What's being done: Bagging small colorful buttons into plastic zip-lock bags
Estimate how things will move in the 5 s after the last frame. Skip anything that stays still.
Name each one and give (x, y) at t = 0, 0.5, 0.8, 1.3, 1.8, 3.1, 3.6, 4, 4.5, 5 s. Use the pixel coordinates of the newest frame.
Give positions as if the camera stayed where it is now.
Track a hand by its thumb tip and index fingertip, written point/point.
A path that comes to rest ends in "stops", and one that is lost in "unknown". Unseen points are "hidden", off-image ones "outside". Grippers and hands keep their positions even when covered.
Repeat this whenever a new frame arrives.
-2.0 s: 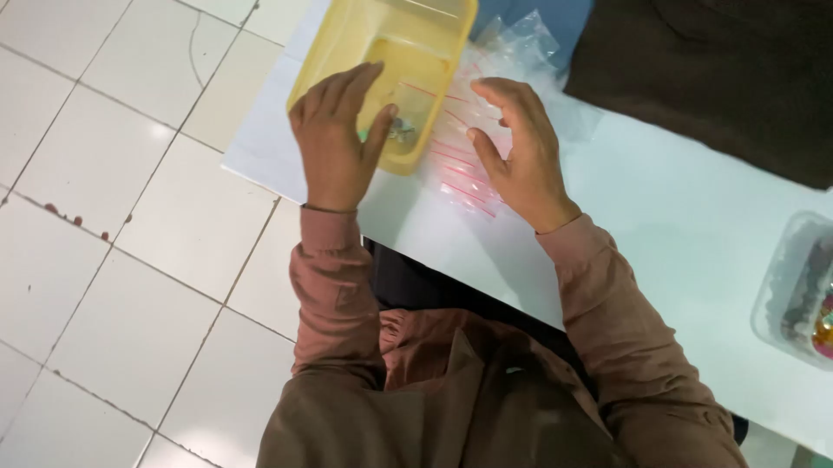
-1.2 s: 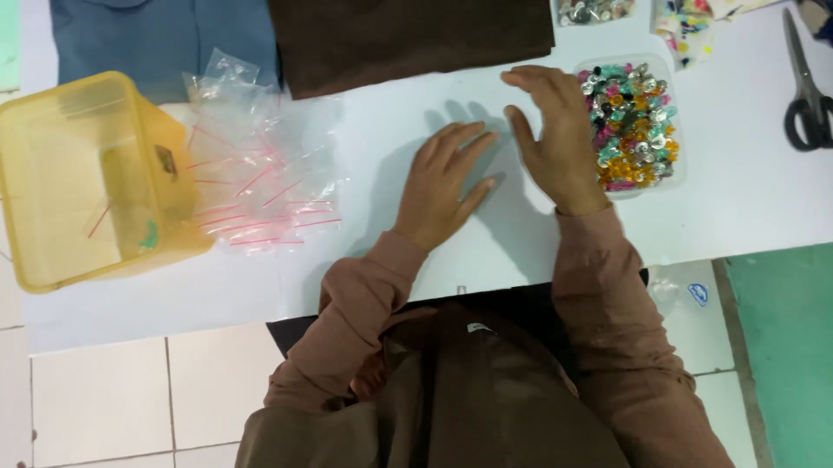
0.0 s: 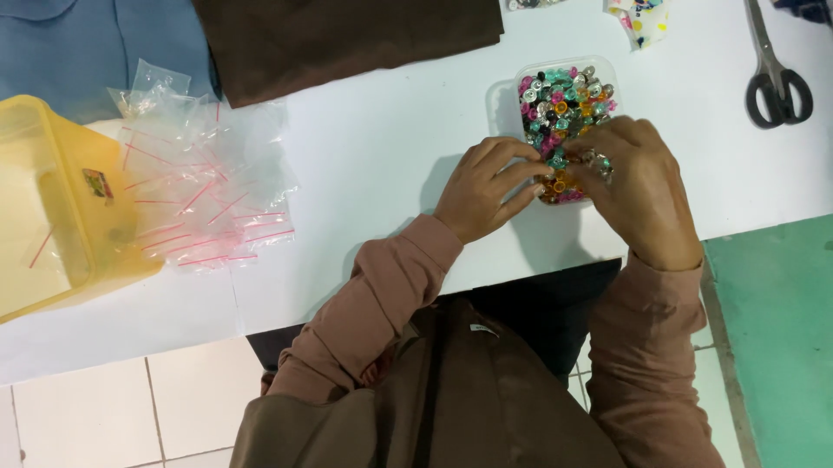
pink button: hidden hidden hidden hidden (445, 131) (394, 145) (394, 145) hidden hidden hidden
orange button: hidden hidden hidden hidden hidden hidden hidden (407, 134) (379, 153) (381, 153)
orange button: hidden hidden hidden hidden hidden hidden hidden (468, 143) (388, 150) (393, 152)
left hand: (539, 182)/(547, 170) (536, 176)/(548, 157) (561, 166)/(574, 145) (578, 139)/(583, 138) (451, 137)/(454, 119) (551, 117)/(566, 111) (558, 123)/(565, 112) (410, 142)/(412, 127) (382, 165)/(380, 134) (379, 163)/(375, 120)
right hand: (572, 168)/(571, 145) (564, 151)/(564, 146) (602, 129)/(595, 120) (611, 129)/(606, 116) (506, 146)/(498, 144) (583, 137)/(575, 114) (588, 127)/(581, 114) (464, 150)/(455, 144) (394, 150)/(377, 145) (398, 144)/(384, 147)

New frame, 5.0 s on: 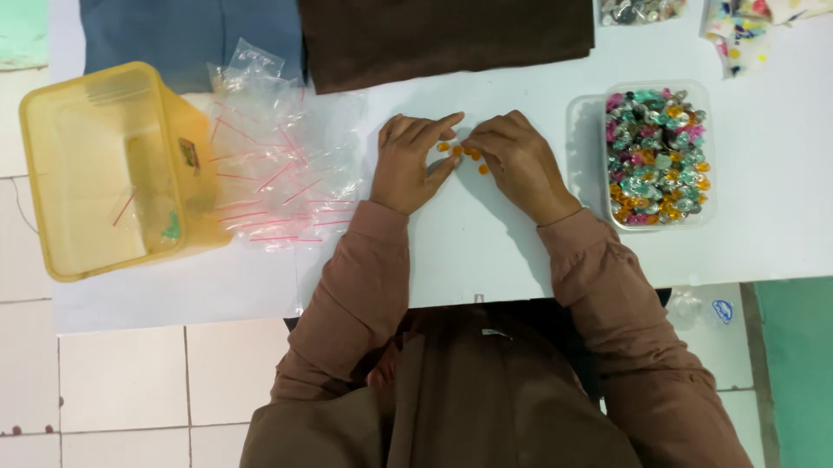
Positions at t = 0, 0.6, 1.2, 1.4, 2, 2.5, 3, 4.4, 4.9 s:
pink button: hidden hidden hidden hidden hidden (573, 138) (463, 144) hidden hidden
left hand: (454, 159)/(460, 117) (594, 162)/(612, 136) (640, 143)/(642, 146) (640, 141)/(639, 146) (644, 145)/(645, 148) (578, 142)/(577, 132) (465, 151)/(466, 140) (512, 177)/(513, 167) (455, 167)/(447, 128)
right hand: (482, 142)/(468, 144) (672, 148)/(665, 138) (690, 165)/(678, 148) (687, 159)/(678, 145) (681, 162)/(671, 146) (624, 145)/(624, 130) (491, 163)/(479, 150) (609, 158)/(609, 158) (470, 139)/(466, 134)

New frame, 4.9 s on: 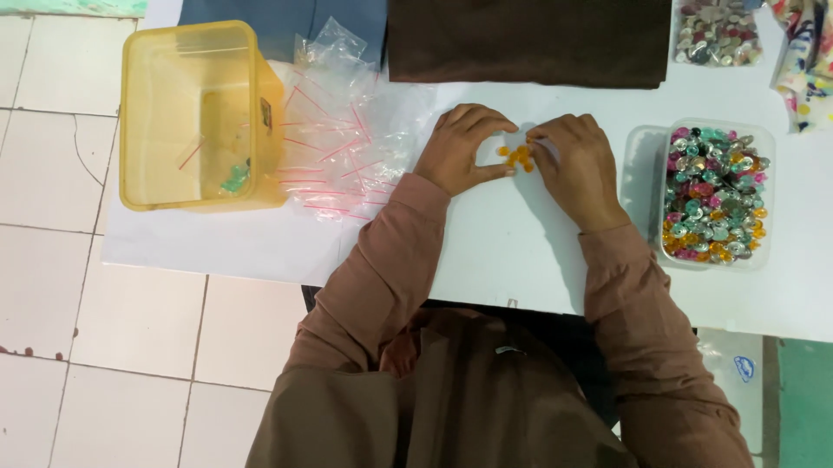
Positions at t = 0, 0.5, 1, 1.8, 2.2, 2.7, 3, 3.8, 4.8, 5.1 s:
left hand: (513, 169)/(513, 131) (508, 164)/(510, 145) (503, 159)/(506, 144) (512, 163)/(514, 137) (526, 157)/(524, 133) (509, 155)/(512, 134) (511, 154)/(514, 137) (507, 145)/(518, 132) (518, 159)/(528, 130) (519, 161)/(530, 145)
right hand: (534, 144)/(532, 138) (538, 152)/(529, 144) (556, 145)/(547, 134) (543, 145)/(537, 142) (544, 150)/(540, 132) (542, 154)/(532, 133) (525, 154)/(524, 133) (545, 162)/(548, 134) (547, 155)/(545, 137) (550, 148)/(548, 139)

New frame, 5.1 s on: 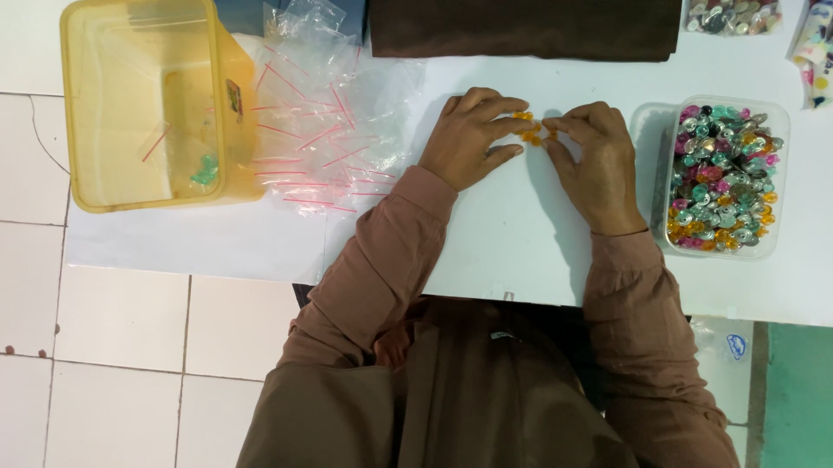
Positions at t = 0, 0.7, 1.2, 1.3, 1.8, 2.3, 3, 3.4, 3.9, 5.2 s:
left hand: (518, 148)/(530, 130) (517, 144)/(519, 135) (516, 143)/(518, 134) (516, 143)/(517, 135) (515, 142)/(516, 127) (514, 139)/(516, 128) (511, 139)/(518, 123) (511, 136)/(512, 122) (509, 137)/(509, 123) (290, 118)/(286, 78)
right hand: (552, 134)/(551, 124) (535, 141)/(537, 123) (536, 143)/(536, 128) (539, 141)/(538, 126) (531, 145)/(531, 135) (531, 138)/(530, 110) (541, 141)/(543, 109) (550, 145)/(557, 110) (557, 135)/(546, 110) (343, 140)/(322, 97)

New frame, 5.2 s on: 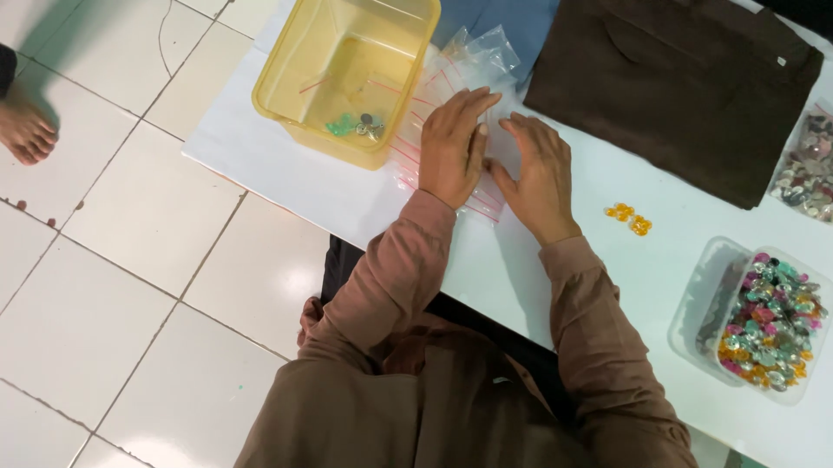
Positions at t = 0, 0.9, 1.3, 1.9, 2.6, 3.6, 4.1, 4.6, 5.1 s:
small clear zip-lock bag: hidden (656, 153) (646, 167) (640, 173) (623, 169) (616, 179) (626, 175) (619, 176) (617, 161)
left hand: (480, 127)/(496, 97) (646, 155)/(654, 125) (635, 164)/(636, 161) (636, 178)/(628, 172) (617, 190)/(644, 140) (638, 194)/(642, 161) (635, 189)/(653, 152) (628, 180)/(637, 155) (639, 173)/(642, 142)
right hand: (494, 163)/(503, 123) (657, 168)/(635, 174) (661, 172)/(649, 170) (639, 182)/(652, 170) (638, 184)/(639, 184) (622, 190)/(628, 181) (637, 186)/(639, 168) (614, 193)/(625, 172) (688, 205)/(698, 179)

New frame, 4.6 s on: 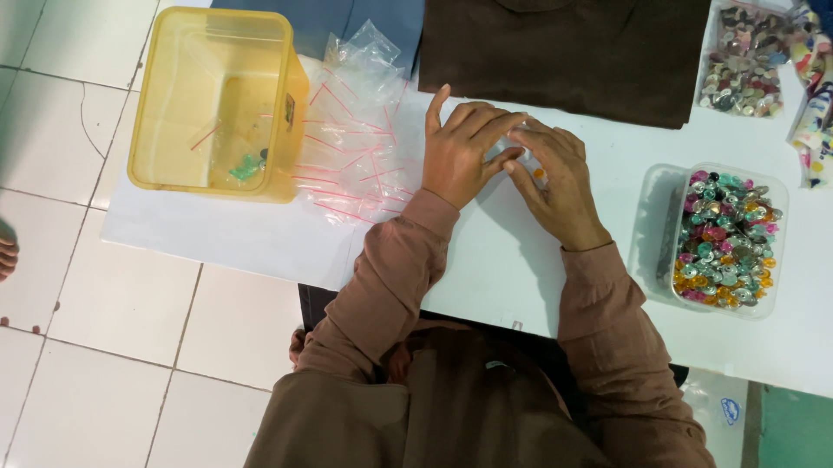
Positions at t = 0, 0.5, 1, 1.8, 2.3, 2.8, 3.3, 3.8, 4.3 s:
small clear zip-lock bag: (510, 140) (503, 127) (522, 141) (519, 143) (511, 130) (506, 124) (514, 134) (515, 138) (519, 142)
left hand: (524, 140)/(521, 115) (528, 132)/(519, 101) (546, 156)/(543, 112) (549, 161)/(549, 118) (537, 144)/(527, 99) (529, 133)/(520, 96) (540, 145)/(534, 106) (539, 151)/(536, 110) (544, 157)/(543, 111)
right hand: (508, 161)/(512, 137) (576, 154)/(583, 124) (561, 180)/(543, 175) (549, 136)/(548, 126) (504, 183)/(510, 147) (527, 183)/(509, 165) (567, 233)/(555, 215) (549, 168)/(542, 160) (575, 131)/(564, 127)

